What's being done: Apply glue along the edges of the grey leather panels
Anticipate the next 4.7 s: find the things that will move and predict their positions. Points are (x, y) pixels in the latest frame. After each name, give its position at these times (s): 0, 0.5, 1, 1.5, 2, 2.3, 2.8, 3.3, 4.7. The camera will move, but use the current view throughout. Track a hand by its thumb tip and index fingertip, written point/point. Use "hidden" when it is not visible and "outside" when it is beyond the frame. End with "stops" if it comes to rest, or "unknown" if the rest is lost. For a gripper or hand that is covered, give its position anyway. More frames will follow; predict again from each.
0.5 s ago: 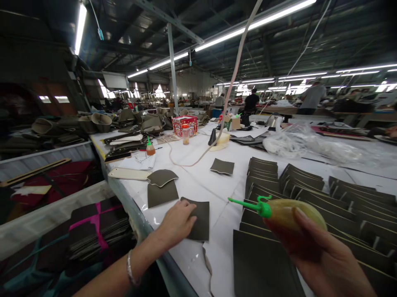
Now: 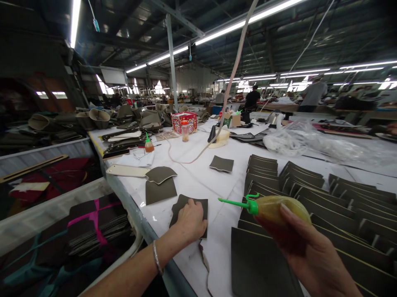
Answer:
amber glue bottle with long green nozzle: (279, 217) (278, 214) (235, 206) (229, 207) (229, 210) (230, 210) (229, 213) (229, 215) (226, 218)
grey leather panel: (189, 214) (185, 210) (183, 207) stops
left hand: (205, 221)/(199, 212) (201, 215)/(201, 213) (195, 215)/(204, 208) stops
right hand: (280, 210)/(274, 201) (275, 210)/(271, 201) (227, 207)/(236, 193) (220, 208)/(227, 194) (221, 209)/(228, 196) (222, 210)/(229, 197) (223, 211)/(230, 200) (220, 215)/(229, 205) (219, 219)/(227, 207)

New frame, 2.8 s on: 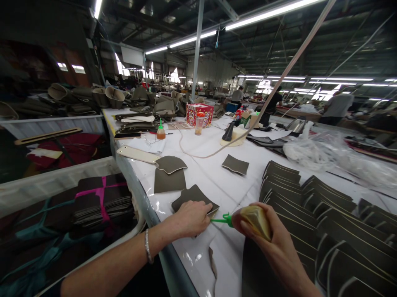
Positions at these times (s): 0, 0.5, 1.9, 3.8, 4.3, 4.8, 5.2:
amber glue bottle with long green nozzle: (251, 222) (250, 225) (247, 227) hidden hidden (357, 259) (319, 253)
grey leather panel: (195, 202) (195, 204) (195, 204) (235, 163) stops
grey leather panel: (171, 164) (171, 164) (171, 164) (171, 164) (173, 163) (191, 224) (188, 220)
left hand: (206, 216)/(213, 210) (205, 215)/(212, 208) (205, 215)/(211, 209) (233, 168)/(230, 169) (181, 164)/(180, 163) (201, 199)/(205, 204) (206, 239)/(202, 223)
right hand: (245, 219)/(252, 208) (242, 224)/(249, 213) (240, 228)/(247, 214) unknown

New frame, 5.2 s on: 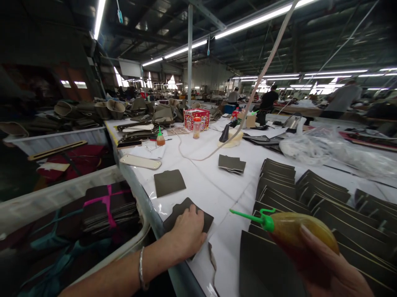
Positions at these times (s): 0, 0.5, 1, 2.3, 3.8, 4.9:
amber glue bottle with long green nozzle: (299, 236) (283, 227) (283, 226) (234, 210) (228, 226) (229, 223)
grey leather panel: (187, 219) (187, 218) (187, 218) (185, 205) stops
left hand: (204, 235)/(201, 221) (201, 239)/(199, 227) (203, 240)/(200, 224) (197, 211)/(204, 211) (195, 209)/(204, 205) (196, 209)/(205, 205)
right hand: (298, 228)/(290, 218) (279, 225)/(276, 213) (278, 222)/(278, 211) (228, 211)/(236, 196) (222, 224)/(230, 211) (222, 220)/(231, 209)

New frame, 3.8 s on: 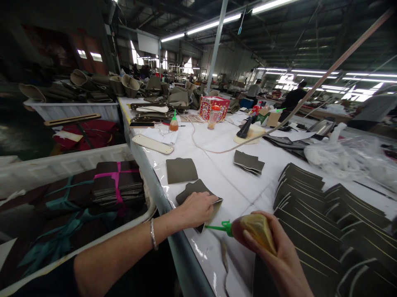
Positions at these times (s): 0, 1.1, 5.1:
grey leather panel: (198, 199) (198, 198) (249, 163)
left hand: (211, 204)/(220, 201) (212, 204)/(221, 201) (188, 181)/(189, 167)

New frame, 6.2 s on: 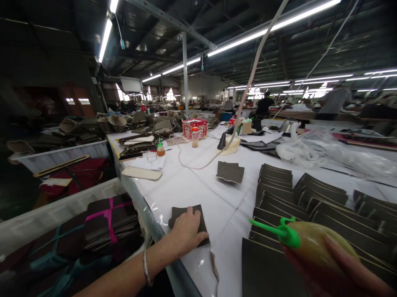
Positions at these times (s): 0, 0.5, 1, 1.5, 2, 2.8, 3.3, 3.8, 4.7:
amber glue bottle with long green nozzle: (321, 252) (297, 237) (277, 224) (244, 214) (231, 215) (224, 212) (224, 208) (224, 216) (221, 229)
grey leather panel: (188, 221) (183, 219) (177, 216) stops
left hand: (206, 234)/(200, 219) (205, 237)/(200, 214) (193, 226)/(194, 218) (188, 219)/(198, 217) stops

